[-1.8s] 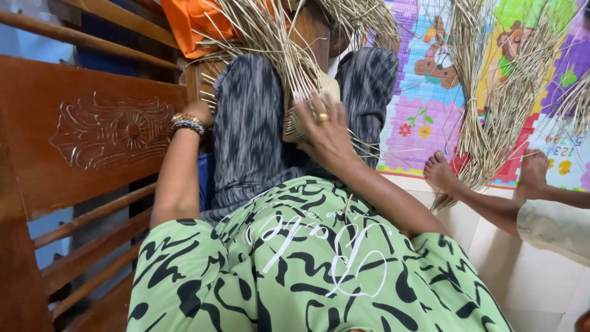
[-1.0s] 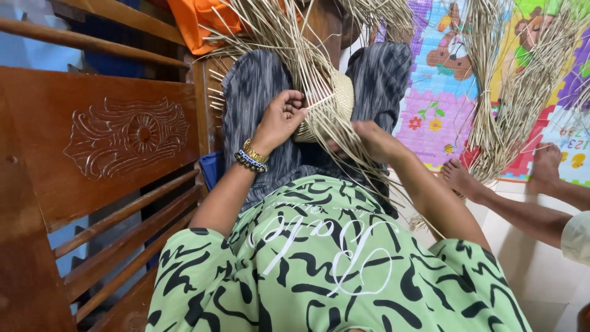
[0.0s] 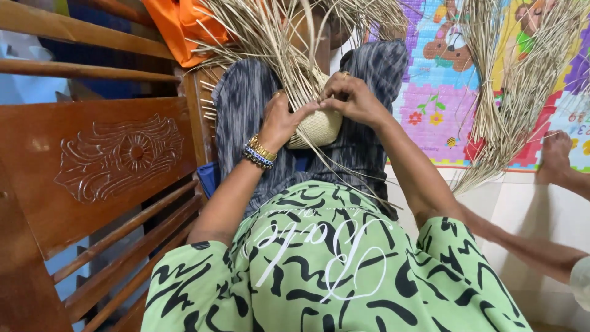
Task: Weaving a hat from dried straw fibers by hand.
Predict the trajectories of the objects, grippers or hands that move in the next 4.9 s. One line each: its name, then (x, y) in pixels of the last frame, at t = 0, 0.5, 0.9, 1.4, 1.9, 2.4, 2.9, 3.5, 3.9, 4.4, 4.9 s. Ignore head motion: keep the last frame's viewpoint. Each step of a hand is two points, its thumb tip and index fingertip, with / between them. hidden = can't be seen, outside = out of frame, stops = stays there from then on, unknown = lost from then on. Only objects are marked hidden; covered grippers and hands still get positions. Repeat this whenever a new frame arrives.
left hand: (314, 104)/(294, 106) (318, 106)/(296, 99) (314, 109)/(297, 98) (318, 106)/(301, 94) (320, 108)/(299, 83) (317, 109)/(298, 72) (318, 108)/(321, 98) (301, 116)/(299, 107) (303, 114)/(304, 107) stops
right hand: (319, 106)/(320, 98) (319, 100)/(321, 95) (320, 74)/(321, 77) (320, 83)/(321, 84) (318, 94)/(325, 93) (313, 52)/(315, 49) (353, 54)/(347, 49) (302, 113)/(300, 82) (314, 121)/(311, 114) (315, 117)/(312, 114) (317, 115)/(312, 109)

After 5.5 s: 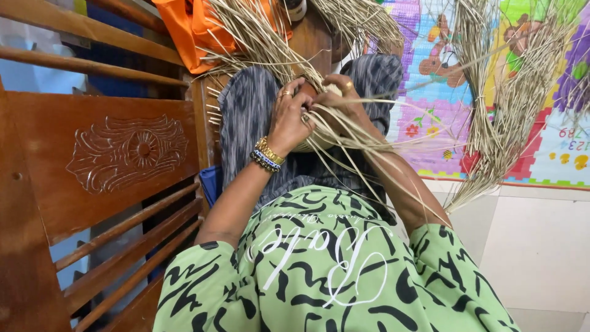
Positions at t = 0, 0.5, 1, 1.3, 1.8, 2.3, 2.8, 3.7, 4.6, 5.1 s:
left hand: (311, 118)/(311, 107) (312, 114)/(312, 109) (314, 111)/(313, 107) (314, 110)/(315, 107) (321, 107)/(317, 106) (318, 106)/(313, 103) (305, 65)/(300, 70) (345, 159)/(335, 124) (323, 110)/(327, 109) (324, 88)/(318, 103)
right hand: (318, 108)/(316, 102) (312, 107)/(315, 89) (317, 107)/(322, 92) (326, 118)/(326, 108) (327, 112)/(328, 99) (334, 136)/(334, 114) (364, 168)/(365, 171) (336, 111)/(330, 106) (328, 107)/(331, 108) (328, 95)/(336, 85)

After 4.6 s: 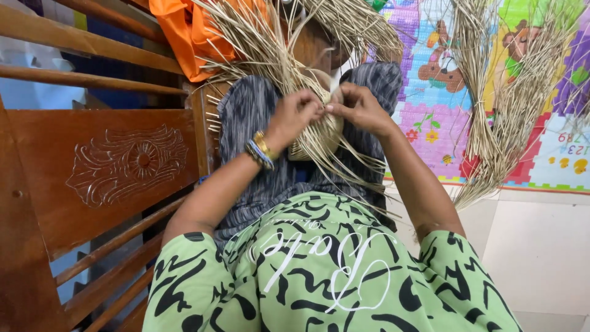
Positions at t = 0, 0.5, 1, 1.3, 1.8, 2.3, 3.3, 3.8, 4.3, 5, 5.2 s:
partly woven straw hat: (315, 124) (314, 122) (315, 122) (317, 121) (308, 122) (308, 121) (309, 125) (311, 120) (304, 106) (308, 113) (304, 122)
left hand: (320, 111)/(324, 111) (321, 90)/(315, 105) (316, 87)/(313, 100) (315, 106)/(310, 110) (291, 121)/(289, 124) (291, 124)/(293, 121) (288, 124)/(291, 121) (283, 121)/(288, 114) (214, 85)/(216, 86) (212, 152)/(214, 157) (214, 119)/(216, 110)
right hand: (325, 108)/(328, 109) (324, 96)/(332, 87) (305, 105)/(312, 111) (245, 177)/(237, 158) (318, 118)/(319, 104) (319, 119)/(311, 112) (278, 86)/(287, 86) (292, 120)/(292, 119) (275, 131)/(284, 111) (275, 146)/(279, 124) (307, 163)/(307, 122)

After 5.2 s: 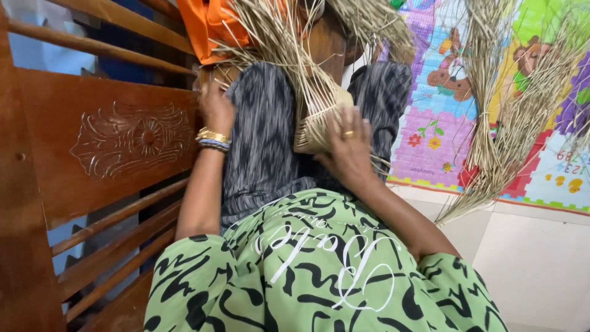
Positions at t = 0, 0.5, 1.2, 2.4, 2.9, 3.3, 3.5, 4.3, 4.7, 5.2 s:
left hand: (229, 101)/(232, 93) (314, 119)/(308, 108) (332, 115)/(306, 85) (339, 109)/(322, 92) (364, 78)/(370, 57) (318, 120)/(313, 84) (312, 113)/(313, 110) (315, 112)/(319, 105) (315, 111)/(319, 106) (321, 109)/(317, 107)
right hand: (319, 157)/(326, 116) (329, 126)/(323, 143) (404, 51)/(367, 77) (343, 95)/(342, 93) (331, 117)/(336, 84) (344, 97)/(332, 82) (320, 116)/(322, 107) (326, 113)/(322, 106) (332, 118)/(325, 108) (332, 127)/(329, 114)

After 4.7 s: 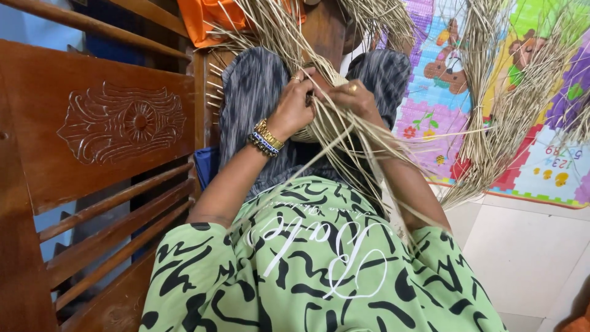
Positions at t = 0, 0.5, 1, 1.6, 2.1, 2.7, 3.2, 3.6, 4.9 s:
left hand: (314, 102)/(318, 97) (320, 100)/(316, 98) (321, 97)/(318, 95) (325, 100)/(323, 94) (333, 97)/(328, 92) (329, 97)/(326, 94) (326, 97)/(326, 94) (321, 99)/(321, 93) (331, 64)/(333, 36)
right hand: (331, 110)/(324, 99) (330, 119)/(327, 106) (333, 120)/(329, 105) (341, 97)/(339, 83) (333, 95)/(335, 85) (341, 89)/(342, 88) (338, 96)/(337, 88) (377, 85)/(348, 82) (463, 173)/(460, 172)

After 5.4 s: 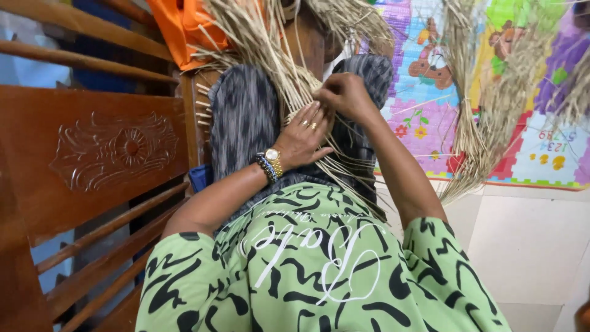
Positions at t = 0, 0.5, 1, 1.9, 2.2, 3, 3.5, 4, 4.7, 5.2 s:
partly woven straw hat: (309, 115) (308, 106) (315, 111) (307, 105) (305, 110) (301, 117) (304, 118) (301, 116) (296, 105) (299, 108)
left hand: (337, 150)/(328, 113) (332, 143)/(325, 108) (310, 96)/(304, 100) (292, 104)/(295, 103) (292, 110)/(297, 106) (290, 110)/(296, 98) (294, 112)/(298, 107) (289, 108)/(292, 101) (178, 40)/(179, 46) (212, 139)/(212, 145)
right hand: (318, 94)/(323, 93) (309, 87)/(314, 88) (244, 131)/(248, 127) (326, 80)/(322, 71) (325, 87)/(317, 89) (312, 102)/(302, 102) (286, 92)/(286, 90) (299, 106)/(295, 102) (286, 107)/(288, 109) (282, 113)/(283, 115)

